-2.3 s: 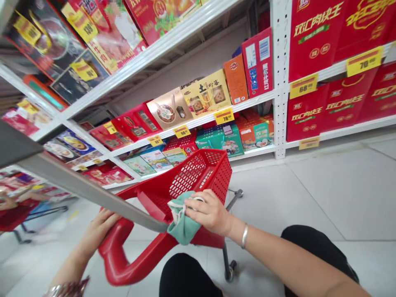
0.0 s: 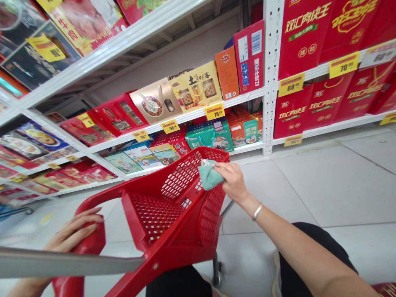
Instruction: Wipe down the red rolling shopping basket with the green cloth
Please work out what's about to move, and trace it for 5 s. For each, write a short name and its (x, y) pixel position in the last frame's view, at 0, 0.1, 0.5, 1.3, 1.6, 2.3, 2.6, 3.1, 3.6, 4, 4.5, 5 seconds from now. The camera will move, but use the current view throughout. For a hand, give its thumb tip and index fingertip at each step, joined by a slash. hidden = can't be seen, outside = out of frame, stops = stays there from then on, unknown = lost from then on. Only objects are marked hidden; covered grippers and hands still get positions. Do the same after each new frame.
red rolling shopping basket: (174, 206) (174, 206) (174, 205) (173, 203) (174, 202) (171, 203) (172, 204) (171, 204) (171, 203) (170, 203) (168, 198) (165, 193)
green cloth: (210, 175) (199, 190) (176, 243) (212, 181) (191, 212) (218, 178) (201, 186) (198, 192) (196, 193) (191, 197) (204, 180) (191, 196)
right hand: (221, 174)/(210, 170) (210, 187)/(199, 185) (184, 245)/(181, 248) (218, 179)/(209, 178) (198, 211)/(193, 210) (224, 175)/(217, 175) (211, 184)/(201, 182) (202, 193)/(197, 192) (203, 191)/(196, 190) (194, 196)/(189, 196) (211, 178)/(203, 177) (193, 194)/(192, 194)

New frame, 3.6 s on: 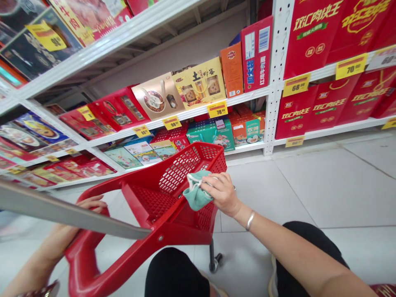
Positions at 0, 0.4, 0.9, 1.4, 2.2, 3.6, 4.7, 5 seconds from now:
red rolling shopping basket: (171, 199) (170, 200) (168, 194) (166, 189) (173, 184) stops
green cloth: (197, 190) (192, 194) (205, 178) (192, 193) (169, 204) (191, 193) (234, 160) (193, 186)
right hand: (205, 189)/(198, 187) (195, 193)/(190, 192) (212, 176)/(205, 174) (194, 191)/(192, 191) (172, 204)/(171, 204) (197, 191)/(191, 190) (246, 163)/(235, 158) (203, 182)/(194, 180)

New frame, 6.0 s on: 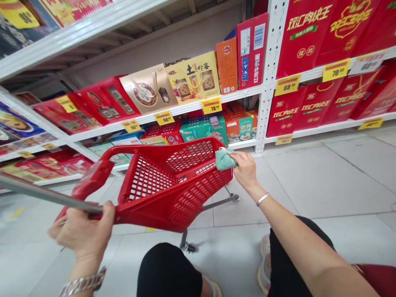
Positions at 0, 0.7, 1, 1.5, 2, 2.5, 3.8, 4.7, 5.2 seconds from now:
red rolling shopping basket: (166, 181) (166, 182) (166, 181) (165, 181) (165, 181) (164, 181) (163, 184) (156, 186) (152, 187)
green cloth: (225, 159) (179, 201) (198, 191) (219, 170) (195, 189) (215, 165) (221, 164) (205, 179) (208, 180)
left hand: (109, 201)/(95, 211) (109, 201)/(95, 211) (109, 200)/(95, 211) (110, 200)/(94, 212) (107, 201)/(93, 211) (107, 202)/(93, 211) (104, 207)/(89, 217) unknown
right hand: (237, 162)/(226, 157) (182, 199)/(181, 199) (202, 188)/(198, 187) (229, 169)/(219, 166) (202, 184)/(196, 185) (225, 165)/(216, 162) (232, 164)/(223, 161) (216, 175)/(208, 176) (220, 174)/(209, 174)

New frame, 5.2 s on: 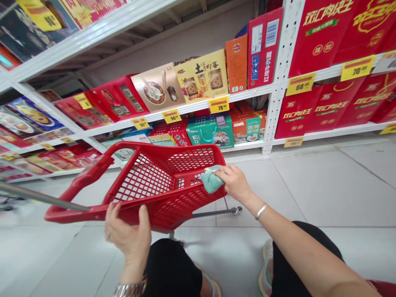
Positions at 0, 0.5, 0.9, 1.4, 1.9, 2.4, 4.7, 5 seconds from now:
red rolling shopping basket: (158, 183) (160, 182) (158, 182) (163, 190) (162, 188) (166, 189) (183, 193) (192, 186)
green cloth: (212, 179) (201, 186) (191, 203) (208, 179) (196, 208) (216, 173) (221, 239) (222, 233)
left hand: (140, 205)/(110, 204) (153, 186)/(129, 184) (133, 196)/(129, 187) (129, 200)/(129, 192) (132, 197)/(135, 192) (132, 197)/(135, 194) (158, 206)/(145, 187) (166, 195)/(156, 185)
right hand: (224, 174)/(214, 173) (213, 184)/(206, 188) (199, 197)/(199, 201) (220, 176)/(207, 173) (200, 204)/(197, 205) (229, 172)/(216, 170) (234, 236)/(223, 235) (243, 232)/(219, 228)

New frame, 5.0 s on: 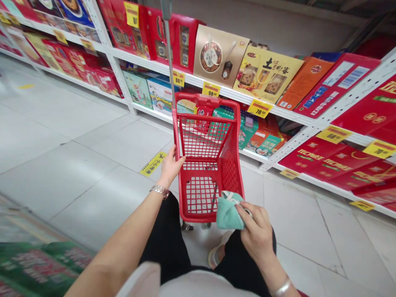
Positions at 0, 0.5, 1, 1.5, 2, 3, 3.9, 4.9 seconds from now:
red rolling shopping basket: (206, 163) (213, 159) (220, 155) (220, 154) (220, 155) (216, 158) (220, 166) (211, 166)
green cloth: (230, 210) (219, 221) (242, 210) (216, 206) (237, 201) (235, 169) (234, 187) (202, 187)
right hand: (245, 218)/(232, 207) (226, 228)/(216, 224) (255, 217)/(242, 206) (222, 209)/(213, 205) (253, 207)/(239, 201) (246, 175)/(235, 168) (243, 192)/(233, 185) (208, 189)/(204, 185)

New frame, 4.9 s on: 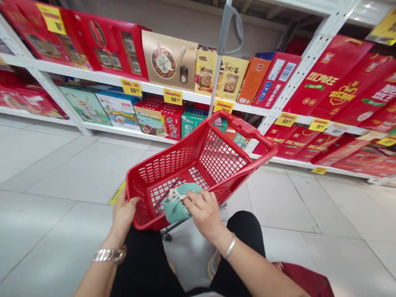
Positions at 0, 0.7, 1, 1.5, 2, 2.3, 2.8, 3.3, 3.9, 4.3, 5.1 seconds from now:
red rolling shopping basket: (189, 175) (182, 177) (180, 179) (175, 180) (172, 180) (172, 180) (174, 175) (170, 174) (166, 173) (163, 175) (156, 169)
green cloth: (179, 203) (249, 161) (274, 149) (192, 193) (245, 163) (268, 155) (179, 197) (234, 155) (211, 166) (222, 155) (203, 159)
left hand: (138, 196)/(135, 185) (135, 194)/(131, 184) (132, 195)/(127, 184) (126, 195)/(121, 184) (124, 193)/(120, 183) (122, 191)/(117, 180) (121, 191)/(117, 179) unknown
right hand: (187, 203)/(182, 200) (259, 165)/(249, 159) (288, 153)/(276, 146) (196, 194)/(194, 193) (255, 166)/(245, 161) (280, 162)/(267, 152) (184, 199)/(182, 197) (241, 158)/(233, 156) (218, 165)/(213, 165) (230, 154)/(225, 153) (212, 155)/(207, 159)

